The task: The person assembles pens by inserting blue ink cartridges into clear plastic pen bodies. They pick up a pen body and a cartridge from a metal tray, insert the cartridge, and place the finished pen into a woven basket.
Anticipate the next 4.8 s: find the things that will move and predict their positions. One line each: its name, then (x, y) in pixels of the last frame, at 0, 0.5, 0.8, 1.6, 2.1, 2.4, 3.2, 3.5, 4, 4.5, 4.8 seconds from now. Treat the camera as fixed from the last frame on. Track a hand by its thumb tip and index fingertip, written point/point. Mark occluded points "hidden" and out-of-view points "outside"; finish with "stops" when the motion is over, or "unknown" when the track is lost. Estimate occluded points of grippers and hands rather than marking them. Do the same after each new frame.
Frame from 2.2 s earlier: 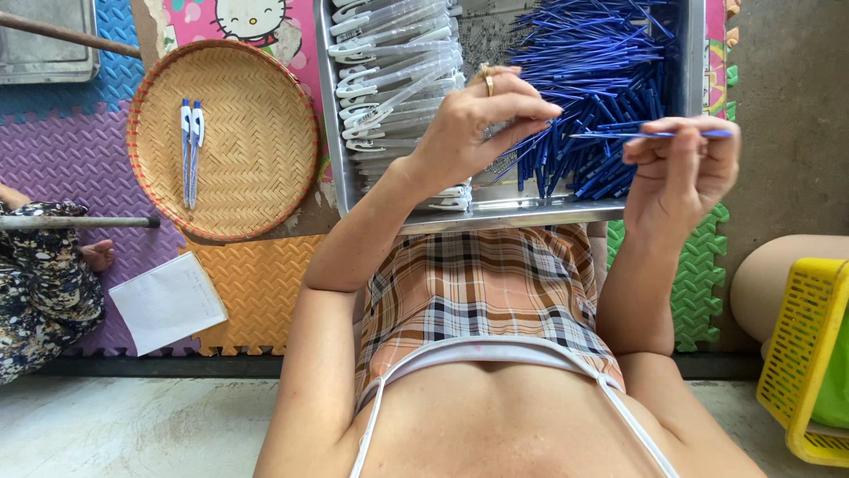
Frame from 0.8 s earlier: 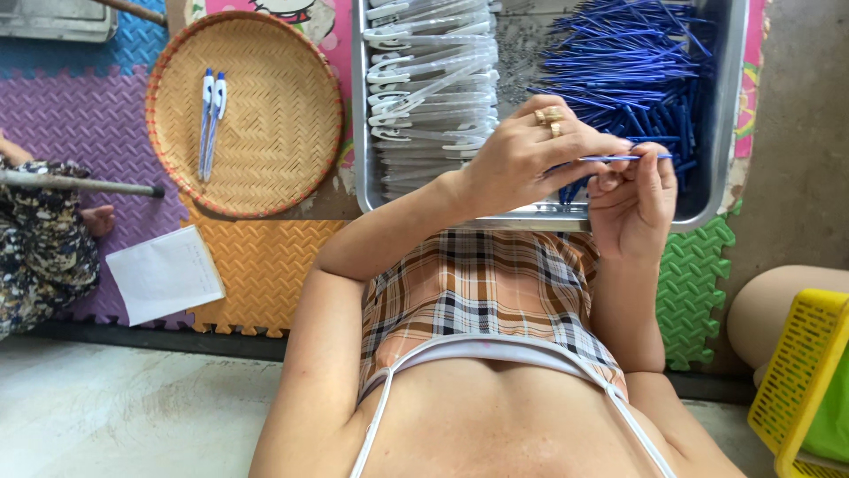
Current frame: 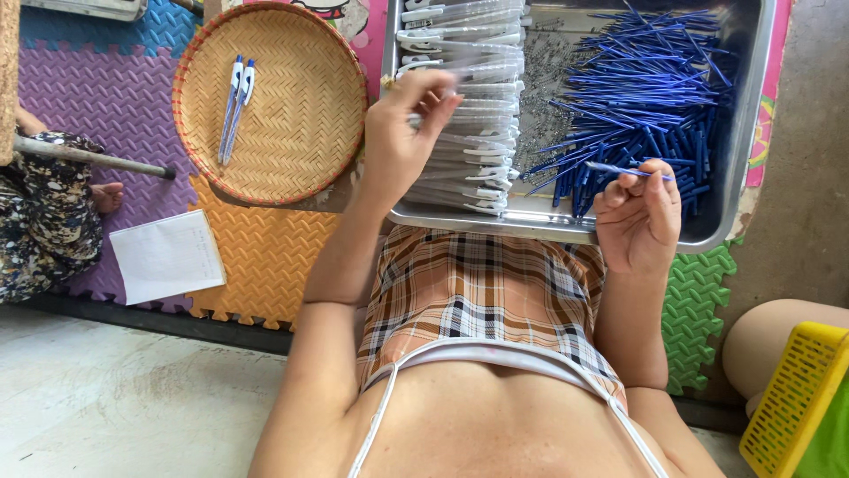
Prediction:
thin blue ink cartridge: (630, 171) (591, 181) (593, 182) (594, 214) (574, 232) hidden hidden hidden hidden hidden hidden
clear pen body with white clip: (458, 74) (451, 134) (459, 141) (528, 239) (539, 242) (540, 233) (517, 219) (516, 220) (521, 212) (539, 184) (517, 143)
blue plastic pen plunger: hidden hidden hidden hidden hidden hidden (651, 190) (686, 177) (609, 212) (563, 210) (548, 190)
left hand: (457, 100)/(459, 83) (460, 138)/(456, 123) (471, 147)/(464, 134) (548, 238)/(551, 218) (518, 261)/(535, 246) (515, 252)/(536, 242) (504, 237)/(530, 233) (503, 235)/(529, 232) (516, 230)/(537, 221) (527, 215)/(544, 203) (511, 179)/(530, 152)
right hand: (653, 177)/(647, 169) (623, 200)/(612, 178) (620, 200)/(609, 178) (624, 209)/(607, 201) (592, 233)/(605, 197) (601, 230)/(598, 185) (643, 192)/(643, 185) (703, 176)/(707, 167) (628, 207)/(653, 176) (565, 221)/(584, 212) (556, 210)/(573, 205)

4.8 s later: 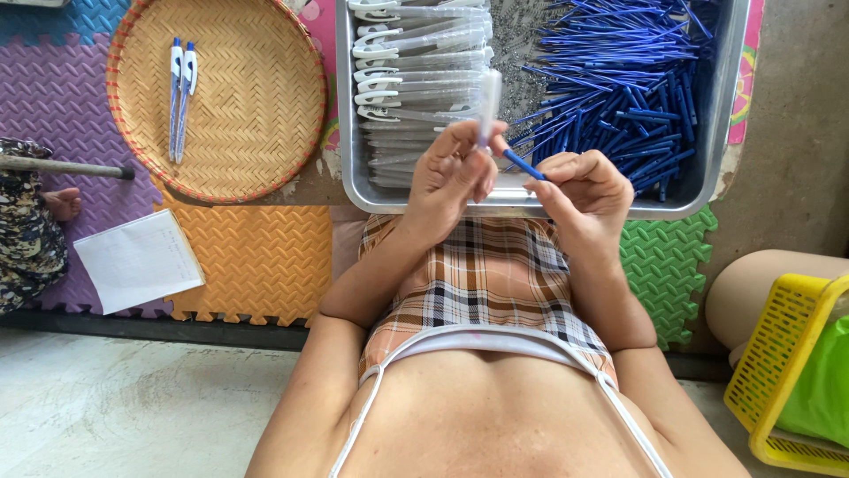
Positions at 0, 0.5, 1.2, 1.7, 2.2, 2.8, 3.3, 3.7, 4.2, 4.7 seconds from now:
clear pen body with white clip: (486, 117) (517, 170) (519, 206) (519, 214) (526, 223) (517, 212) (545, 179) (536, 190) (536, 195) (540, 162)
blue plastic pen plunger: (523, 165) (536, 189) (630, 154) (637, 161) (626, 169) (600, 131) (601, 96) (612, 96) (605, 107) (573, 105)
left hand: (481, 157)/(499, 126) (523, 204)/(534, 191) (506, 234)/(556, 233) (501, 238)/(548, 226) (503, 251)/(553, 237) (498, 237)/(549, 247) (528, 214)/(573, 200) (515, 212)/(572, 223) (518, 220)/(576, 230) (523, 207)/(552, 211)
right hand: (532, 185)/(550, 178) (530, 194)/(534, 170) (676, 144)/(678, 121) (683, 150)/(683, 129) (644, 165)/(660, 140) (597, 120)/(612, 101) (586, 102)/(590, 106) (651, 103)/(632, 65) (624, 122)/(617, 93) (518, 176)/(534, 89)

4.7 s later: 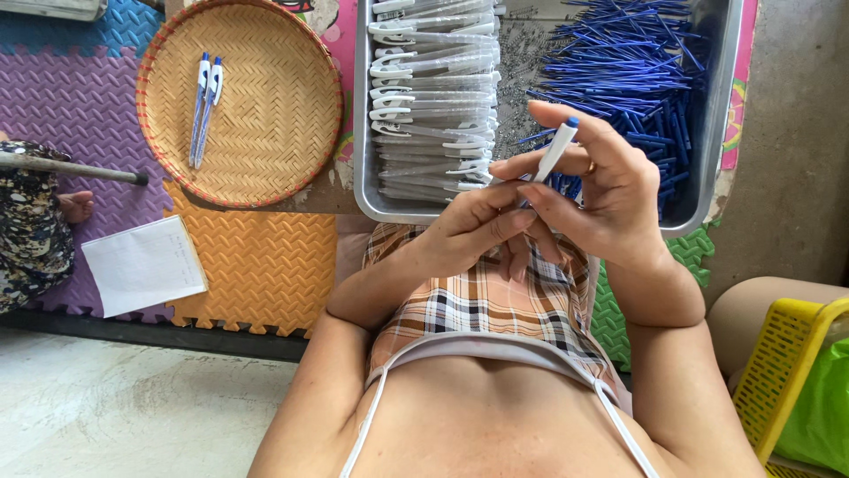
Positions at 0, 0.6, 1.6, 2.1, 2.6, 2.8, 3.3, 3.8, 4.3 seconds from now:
clear pen body with white clip: (541, 173) (536, 191) (277, 117) (209, 98) (207, 111) stops
blue plastic pen plunger: (572, 123) (563, 161) (298, 78) (230, 56) stops
left hand: (525, 214)/(551, 220) (515, 217)/(527, 231) (345, 141)/(345, 121) (213, 109)/(185, 87) (438, 99)/(433, 102) (508, 130)/(515, 121) (534, 121)/(537, 124) (528, 120)/(536, 119) (546, 101)/(560, 89)
right hand: (521, 185)/(536, 107) (584, 154)/(516, 199) (578, 179)/(590, 127) (564, 184)/(567, 139) (694, 180)/(699, 153) (676, 178)/(671, 158) (567, 117)/(563, 91) (586, 88)/(583, 79) (604, 58)/(609, 54)

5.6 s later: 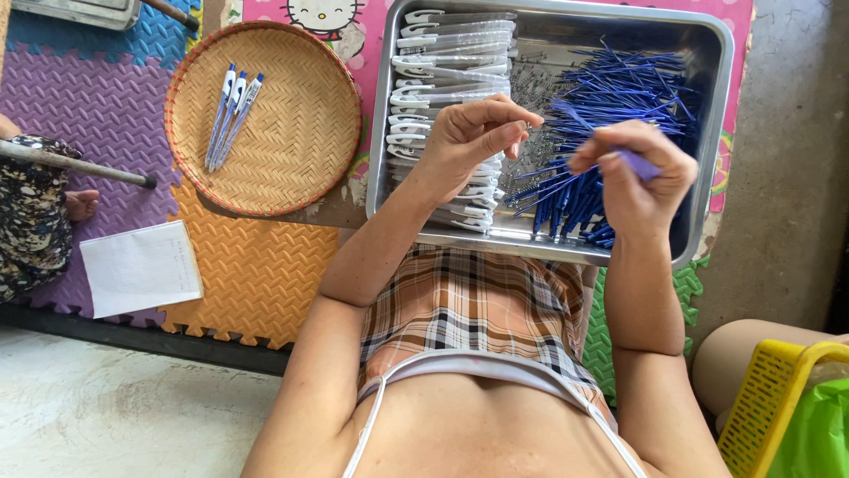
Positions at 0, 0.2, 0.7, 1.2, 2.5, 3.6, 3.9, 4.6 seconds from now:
thin blue ink cartridge: (608, 142) (643, 142) (629, 142) (599, 136) (636, 103) (606, 174) (615, 178) hidden
clear pen body with white clip: hidden hidden hidden hidden hidden (466, 137) (496, 200) (473, 219)
left hand: (520, 131)/(533, 120) (521, 136)/(536, 127) (530, 140)/(544, 132) (545, 148)/(549, 131) (460, 111)/(476, 92) (442, 137)/(426, 117) (481, 217)/(480, 204) (463, 244)/(471, 226)
right hand: (601, 160)/(597, 135) (652, 149)/(638, 133) (642, 149)/(639, 133) (603, 138)/(597, 132) (657, 109)/(641, 99) (625, 180)/(617, 172) (620, 176)/(606, 173) (524, 214)/(519, 185)

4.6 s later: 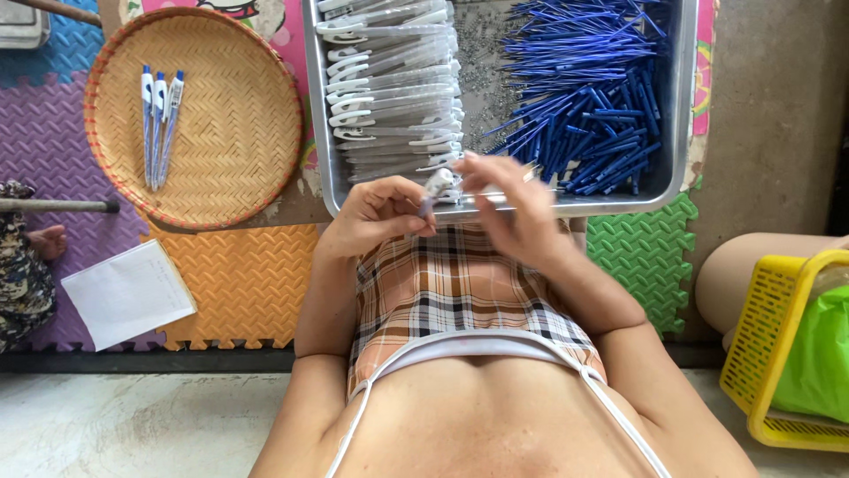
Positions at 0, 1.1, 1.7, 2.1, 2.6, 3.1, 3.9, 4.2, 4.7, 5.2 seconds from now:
clear pen body with white clip: (432, 197) (481, 145) (494, 182) (496, 203) (496, 201) (502, 201) (501, 188) (506, 185) (510, 179) (512, 181)
blue plastic pen plunger: hidden (520, 177) (611, 147) (612, 159) (587, 143) (595, 147) (564, 126) (558, 132) (563, 112) (563, 120)
left hand: (426, 226)/(431, 205) (484, 187)/(482, 151) (487, 212)/(489, 180) (481, 219)/(491, 196) (484, 227)/(493, 193) (481, 234)/(490, 195) (480, 223)/(488, 189) (488, 216)/(496, 185) (493, 219)/(500, 181) (496, 218)/(502, 182)
right hand: (481, 185)/(468, 155) (524, 197)/(521, 170) (637, 150)/(623, 138) (646, 158)/(635, 140) (599, 143)/(585, 127) (605, 146)/(590, 133) (563, 130)/(545, 129) (555, 134)/(535, 123) (580, 130)/(567, 97) (571, 114)/(571, 105)

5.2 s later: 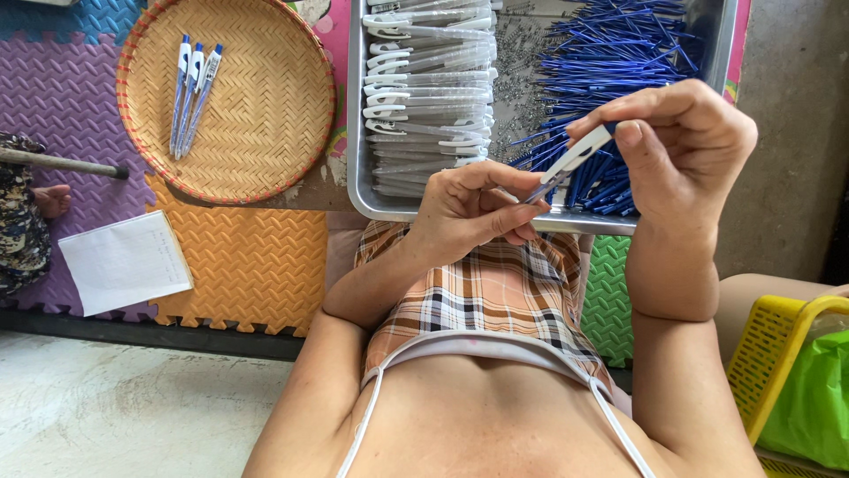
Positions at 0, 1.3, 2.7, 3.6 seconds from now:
clear pen body with white clip: (550, 182) (522, 171) (513, 179) (234, 85)
blue plastic pen plunger: (612, 127) (575, 135) (560, 155) (253, 32)
left hand: (528, 217)/(539, 183) (508, 188)/(503, 166) (511, 191)/(501, 177) (243, 104)/(237, 99)
right hand: (623, 121)/(620, 114) (597, 127)/(516, 156) (571, 149)/(504, 175) (530, 166)/(548, 108)

